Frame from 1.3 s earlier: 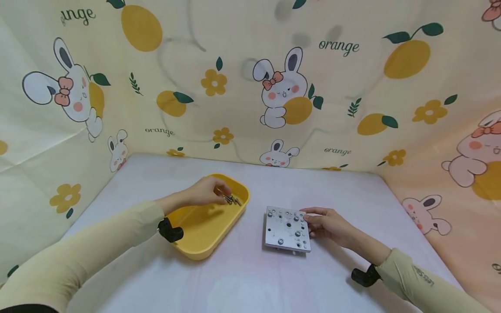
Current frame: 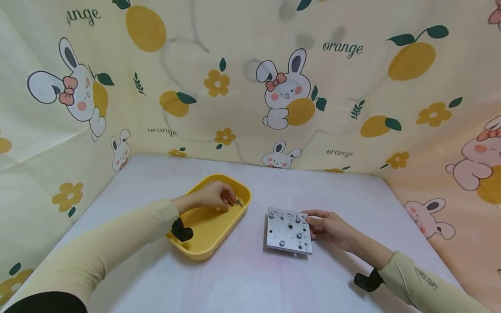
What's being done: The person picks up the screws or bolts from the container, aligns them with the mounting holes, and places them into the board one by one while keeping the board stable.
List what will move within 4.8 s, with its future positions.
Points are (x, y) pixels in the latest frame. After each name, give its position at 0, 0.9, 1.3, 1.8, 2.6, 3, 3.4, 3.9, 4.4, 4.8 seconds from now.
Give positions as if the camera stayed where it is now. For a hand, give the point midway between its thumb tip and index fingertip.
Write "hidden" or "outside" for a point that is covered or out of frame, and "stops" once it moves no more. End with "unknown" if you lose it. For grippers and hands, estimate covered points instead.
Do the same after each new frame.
small silver screw: hidden hidden hidden hidden (232, 208) (239, 198) (264, 204) (279, 213) stops
left hand: (236, 205) (235, 215) (234, 216) (236, 213) (235, 213) (246, 195) (272, 198) (286, 209) stops

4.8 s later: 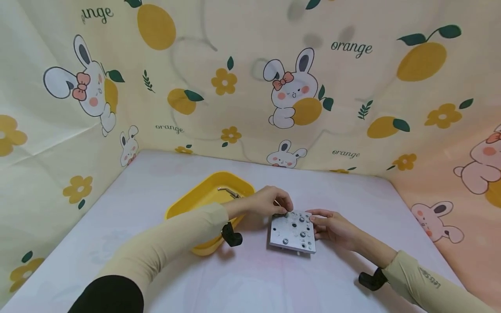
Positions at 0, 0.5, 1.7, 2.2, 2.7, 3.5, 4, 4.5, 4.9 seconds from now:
small silver screw: hidden hidden hidden hidden hidden (238, 205) (237, 206) (238, 198) (259, 200)
left hand: (293, 211) (292, 213) (237, 198) (240, 199) (240, 204) (240, 209) (241, 205) (243, 196) (265, 199)

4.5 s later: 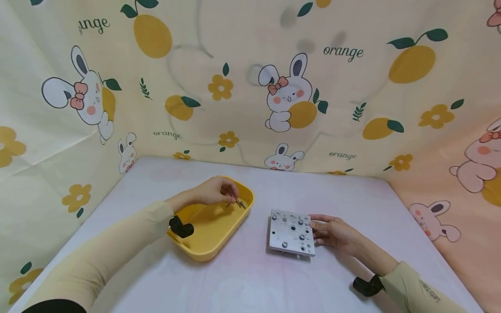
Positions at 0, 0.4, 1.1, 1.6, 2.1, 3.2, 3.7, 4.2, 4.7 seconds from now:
small silver screw: (236, 202) (257, 203) (274, 229) (275, 231) stops
left hand: (241, 199) (262, 202) (282, 222) (280, 228) (279, 231) (244, 193) (236, 198) (238, 201) (237, 208)

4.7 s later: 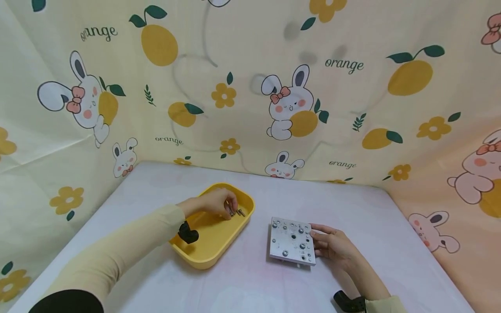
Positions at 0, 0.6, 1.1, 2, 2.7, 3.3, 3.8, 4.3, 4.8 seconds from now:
large silver bolt: (233, 211) (236, 214) (236, 202) (271, 208) (294, 231) (295, 234) stops
left hand: (237, 214) (240, 216) (241, 201) (276, 204) (301, 225) (303, 230) (302, 232) (302, 233) (293, 210)

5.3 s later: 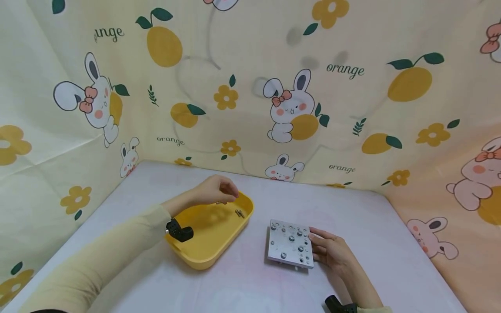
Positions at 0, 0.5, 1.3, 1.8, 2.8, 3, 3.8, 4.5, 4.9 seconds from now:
small silver screw: (220, 203) (222, 207) (225, 213) (226, 217) (234, 225) (233, 225) (259, 212) (303, 252) (304, 255)
left hand: (241, 196) (232, 201) (229, 214) (231, 213) (239, 226) (239, 226) (268, 207) (309, 244) (311, 250)

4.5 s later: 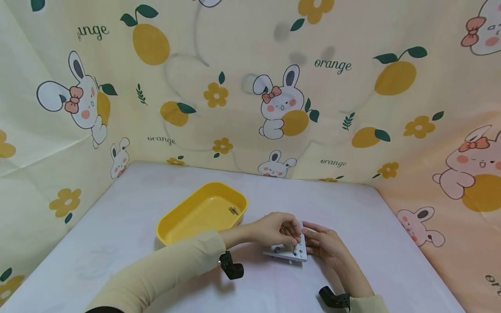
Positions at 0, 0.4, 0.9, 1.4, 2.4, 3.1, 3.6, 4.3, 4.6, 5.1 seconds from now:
small silver screw: (233, 211) (233, 211) (233, 211) (233, 211) (233, 211) (230, 213) (228, 213) (226, 210) (231, 208) (255, 211)
left hand: (301, 238) (303, 244) (301, 248) (275, 201) (236, 210) (233, 211) (232, 209) (234, 204) (239, 202) (263, 206)

